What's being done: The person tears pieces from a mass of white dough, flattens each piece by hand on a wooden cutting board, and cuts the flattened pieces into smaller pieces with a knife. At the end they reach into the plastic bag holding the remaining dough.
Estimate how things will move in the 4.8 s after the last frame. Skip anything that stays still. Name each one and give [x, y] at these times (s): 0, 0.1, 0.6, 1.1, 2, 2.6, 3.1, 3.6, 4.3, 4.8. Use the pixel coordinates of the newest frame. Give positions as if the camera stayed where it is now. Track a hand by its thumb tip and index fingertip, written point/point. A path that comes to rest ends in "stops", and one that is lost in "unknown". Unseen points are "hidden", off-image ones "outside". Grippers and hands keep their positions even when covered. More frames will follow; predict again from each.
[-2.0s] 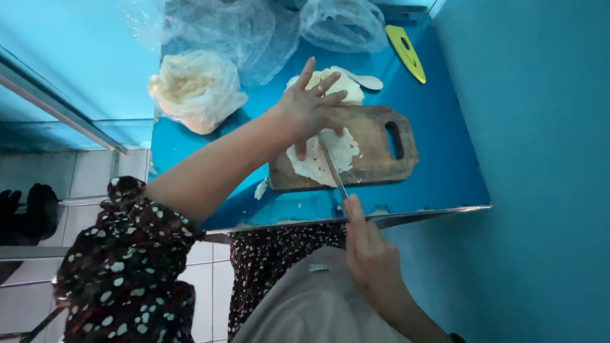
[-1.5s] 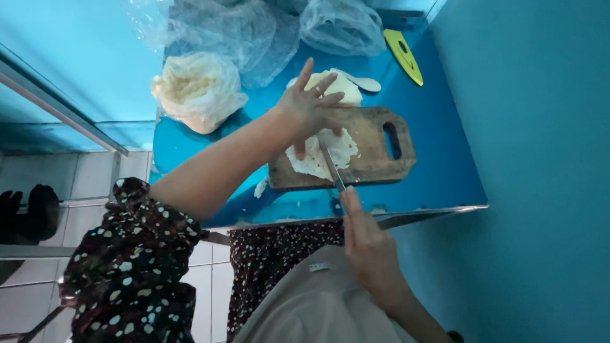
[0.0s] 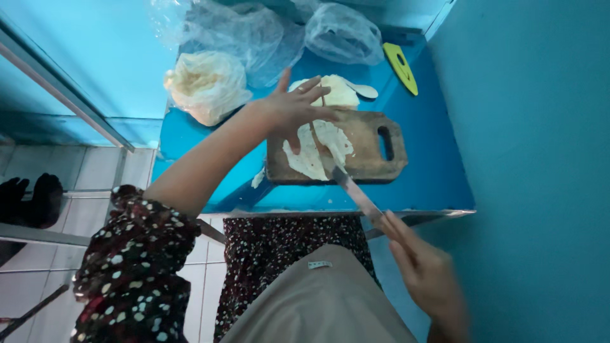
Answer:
kitchen knife with wooden handle: [366, 204] [372, 206] [444, 190] [456, 191] [413, 183] [429, 188] [404, 184] [376, 174] stops
triangular flat dough piece: [334, 140] [334, 140] [334, 143] [357, 138] [343, 142] [350, 137] [350, 137] [342, 140] [341, 144] [338, 148]
left hand: [289, 154]/[336, 120] [286, 150]/[327, 120] [315, 133]/[322, 124] [357, 116]/[358, 113] [327, 125]/[328, 122] [340, 120]/[350, 105] [325, 158]/[334, 145] [322, 136]/[325, 137] [341, 115]/[379, 108] [344, 129]/[365, 134]
right hand: [392, 243]/[392, 211] [407, 246]/[407, 215] [462, 229]/[469, 207] [469, 233]/[476, 211] [427, 223]/[435, 201] [442, 231]/[450, 207] [421, 222]/[426, 198] [387, 206]/[392, 180] stops

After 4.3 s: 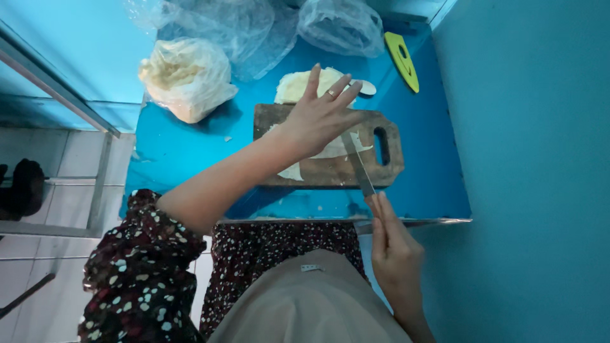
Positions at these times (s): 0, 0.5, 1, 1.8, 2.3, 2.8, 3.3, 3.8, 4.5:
kitchen knife with wooden handle: [365, 183] [363, 184] [363, 185] [363, 182] [364, 183] [378, 209] [447, 227] [442, 218] [395, 201]
small pointed dough piece: hidden hidden hidden hidden hidden [357, 144] [355, 139] [380, 129] [376, 125]
left hand: [333, 116]/[375, 111] [336, 130]/[359, 137] [343, 134]/[358, 139] [345, 142]/[348, 146] [343, 138]/[349, 143] [324, 145]/[350, 144] [345, 132]/[354, 125] [380, 123]/[377, 116] [292, 194]/[296, 160]
right hand: [375, 220]/[381, 192] [373, 220]/[379, 192] [370, 224]/[378, 193] [370, 223]/[378, 191] [370, 224]/[378, 194] [398, 256]/[403, 227] [466, 267]/[469, 246] [458, 260]/[464, 240] [417, 241]/[422, 218]

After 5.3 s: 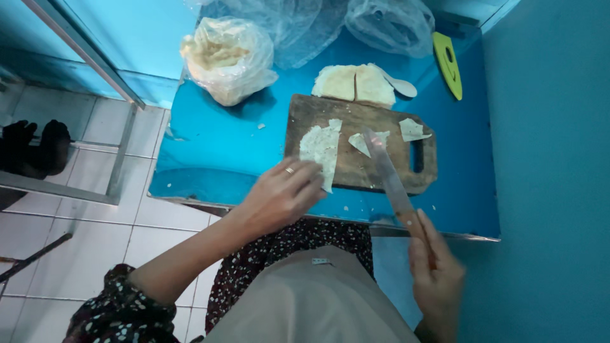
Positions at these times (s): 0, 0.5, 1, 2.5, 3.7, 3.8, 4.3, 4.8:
kitchen knife with wooden handle: [398, 197] [393, 196] [400, 199] [352, 190] [351, 192] stops
large flat dough piece: [319, 154] [320, 160] [330, 154] [307, 153] [308, 158] [308, 158] [308, 161] [306, 164]
left hand: [323, 197]/[318, 182] [295, 166]/[306, 151] [318, 172]/[319, 141] [295, 167]/[282, 169] [298, 142]/[298, 114] [300, 141]/[299, 116] [292, 146]/[332, 126] [290, 153]/[344, 139]
right hand: [414, 239]/[421, 214] [408, 238]/[416, 212] [417, 242]/[426, 218] [367, 228]/[373, 198] [364, 228]/[370, 199] [362, 227]/[368, 198] [358, 233]/[363, 201] [359, 233]/[364, 202]

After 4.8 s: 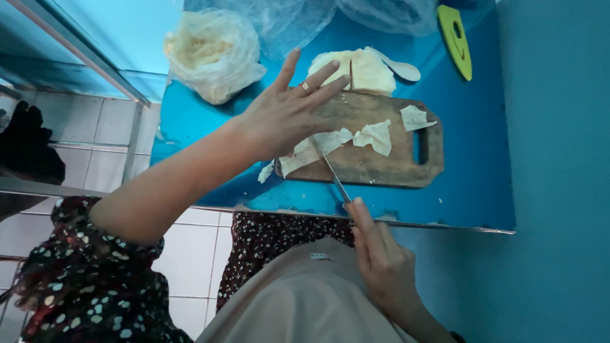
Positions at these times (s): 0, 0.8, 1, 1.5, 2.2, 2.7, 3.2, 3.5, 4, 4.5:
kitchen knife with wooden handle: [341, 189] [345, 188] [345, 188] [342, 189] [339, 187] [339, 198] [362, 227] [464, 203] [484, 147] [471, 141]
left hand: [282, 148]/[338, 129] [301, 136]/[324, 137] [301, 136]/[323, 138] [286, 148]/[326, 137] [313, 134]/[333, 134] [313, 134]/[334, 134] [285, 149]/[333, 130] [285, 149]/[321, 114] [267, 164]/[275, 135] [197, 151]/[179, 136]
right hand: [355, 230]/[359, 197] [356, 230]/[360, 196] [356, 229]/[360, 195] [353, 231]/[357, 196] [346, 220]/[348, 189] [348, 226]/[350, 195] [389, 262]/[391, 230] [482, 248]/[494, 221] [479, 186]/[485, 158] [466, 168]/[467, 145]

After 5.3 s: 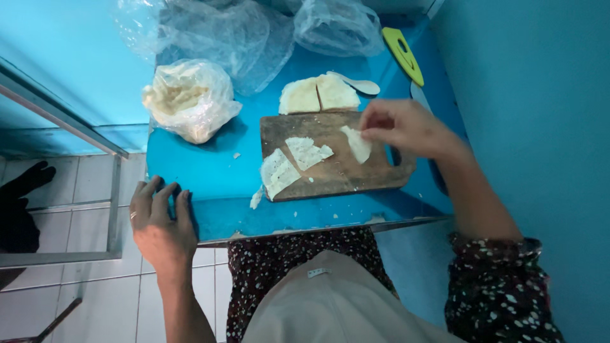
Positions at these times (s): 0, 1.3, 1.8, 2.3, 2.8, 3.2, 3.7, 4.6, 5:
small pointed dough piece: [384, 126] [384, 126] [384, 126] [384, 126] [384, 126] [384, 126] [382, 126] [407, 95] [400, 100]
ragged flat dough piece: [307, 152] [307, 152] [297, 156] [383, 124] [384, 123] [400, 92] [387, 90] stops
right hand: [364, 136]/[364, 129] [343, 134]/[342, 128] [312, 153]/[316, 146] [392, 125]/[383, 109] [387, 126]/[390, 115] [396, 95]/[397, 84] [387, 126]/[387, 115] [410, 94]/[413, 78] [398, 105]/[404, 85]

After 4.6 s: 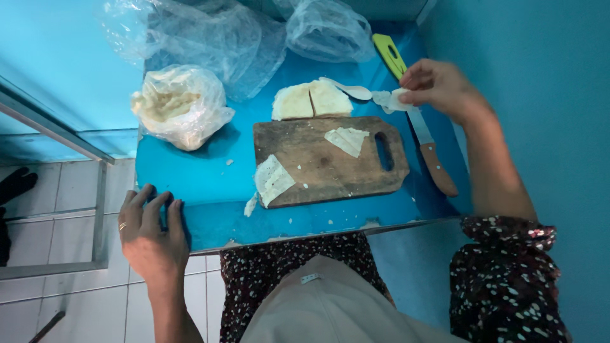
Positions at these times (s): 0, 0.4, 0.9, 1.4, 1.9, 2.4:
large flat dough piece: [273, 180] [273, 180] [275, 185] [315, 149] [312, 142] [311, 142]
small pointed dough piece: [399, 100] [392, 105] stops
right hand: [401, 99]/[404, 84] [390, 110]/[396, 91] [274, 182]/[251, 174] [318, 140]/[316, 135] [316, 128]/[315, 109] [248, 213]/[242, 207]

